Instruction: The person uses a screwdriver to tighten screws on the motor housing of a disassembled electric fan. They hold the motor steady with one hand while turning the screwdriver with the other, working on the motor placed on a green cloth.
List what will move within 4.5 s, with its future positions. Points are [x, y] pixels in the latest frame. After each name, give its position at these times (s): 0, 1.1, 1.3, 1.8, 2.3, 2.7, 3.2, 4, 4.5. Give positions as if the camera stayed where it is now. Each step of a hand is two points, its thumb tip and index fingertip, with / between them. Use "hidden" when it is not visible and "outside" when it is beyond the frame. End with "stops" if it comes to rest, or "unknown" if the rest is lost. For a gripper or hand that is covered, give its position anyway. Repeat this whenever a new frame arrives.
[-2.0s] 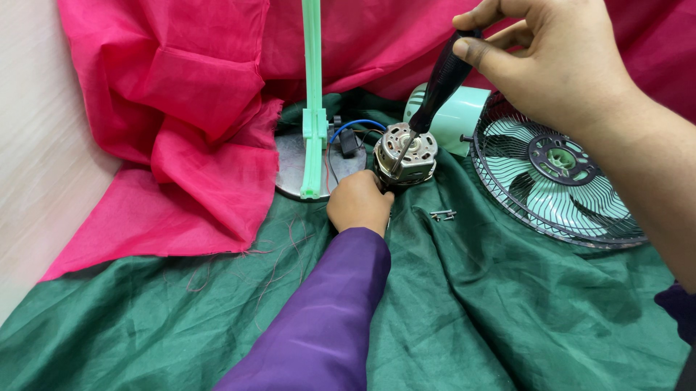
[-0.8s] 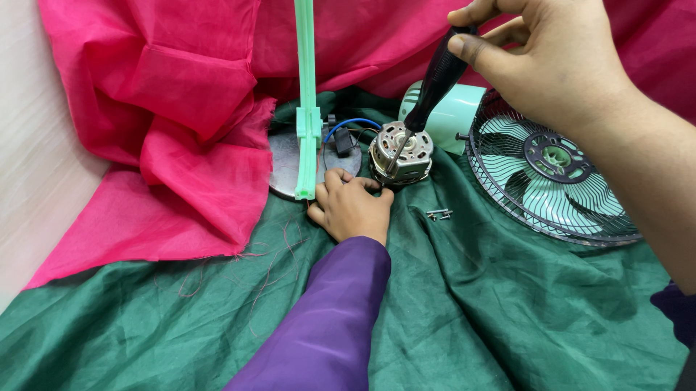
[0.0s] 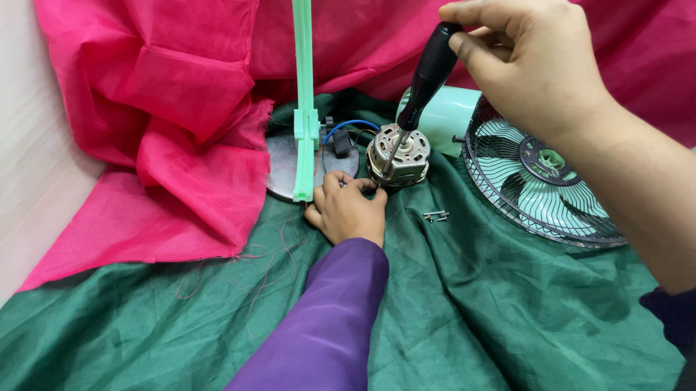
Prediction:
right hand: [453, 33]/[440, 11] [428, 39]/[429, 20] [425, 48]/[442, 32] [427, 47]/[444, 32] [430, 48]/[448, 36] [439, 41]/[431, 22] [445, 43]/[436, 27] [429, 48]/[444, 34] [428, 53]/[432, 28]

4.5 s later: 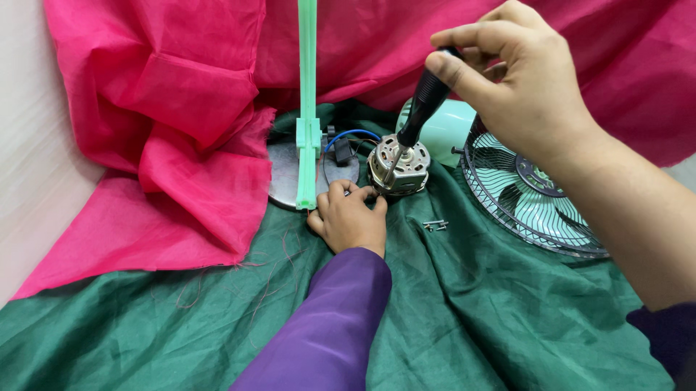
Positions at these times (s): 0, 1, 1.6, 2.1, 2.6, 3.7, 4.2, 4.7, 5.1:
right hand: [436, 64]/[440, 40] [446, 50]/[443, 35] [444, 72]/[463, 34] [450, 70]/[454, 26] [437, 60]/[446, 34] [437, 63]/[454, 51] [439, 65]/[456, 53] [444, 52]/[456, 44] [434, 68]/[453, 52]

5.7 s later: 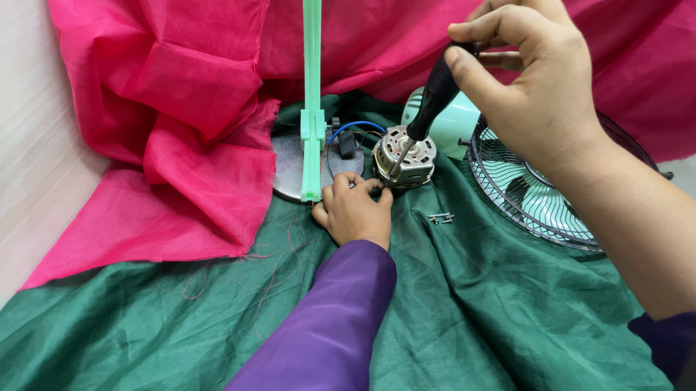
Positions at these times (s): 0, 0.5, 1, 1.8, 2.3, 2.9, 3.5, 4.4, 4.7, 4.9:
right hand: [454, 52]/[458, 39] [455, 59]/[452, 44] [457, 47]/[462, 37] [448, 55]/[474, 52] [453, 56]/[463, 40] [453, 63]/[475, 47] [437, 59]/[455, 40] [443, 50]/[456, 38] [441, 56]/[457, 42] [444, 63]/[470, 46]

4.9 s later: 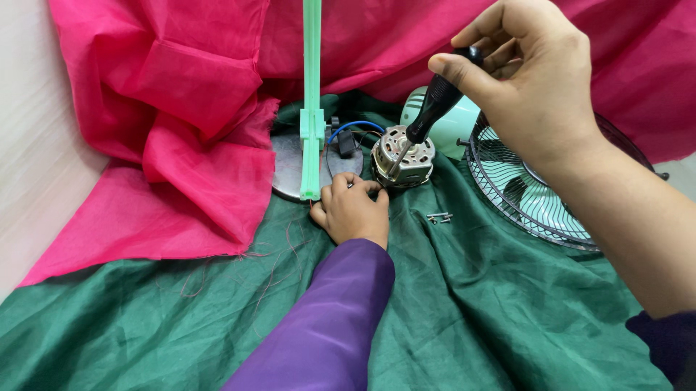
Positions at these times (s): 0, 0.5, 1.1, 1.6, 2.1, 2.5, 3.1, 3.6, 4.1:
right hand: [444, 64]/[469, 47] [443, 58]/[465, 45] [444, 57]/[461, 46] [434, 55]/[451, 37] [439, 56]/[452, 37] [449, 57]/[466, 39] [445, 56]/[445, 37] [449, 42]/[450, 34] [455, 54]/[449, 46]

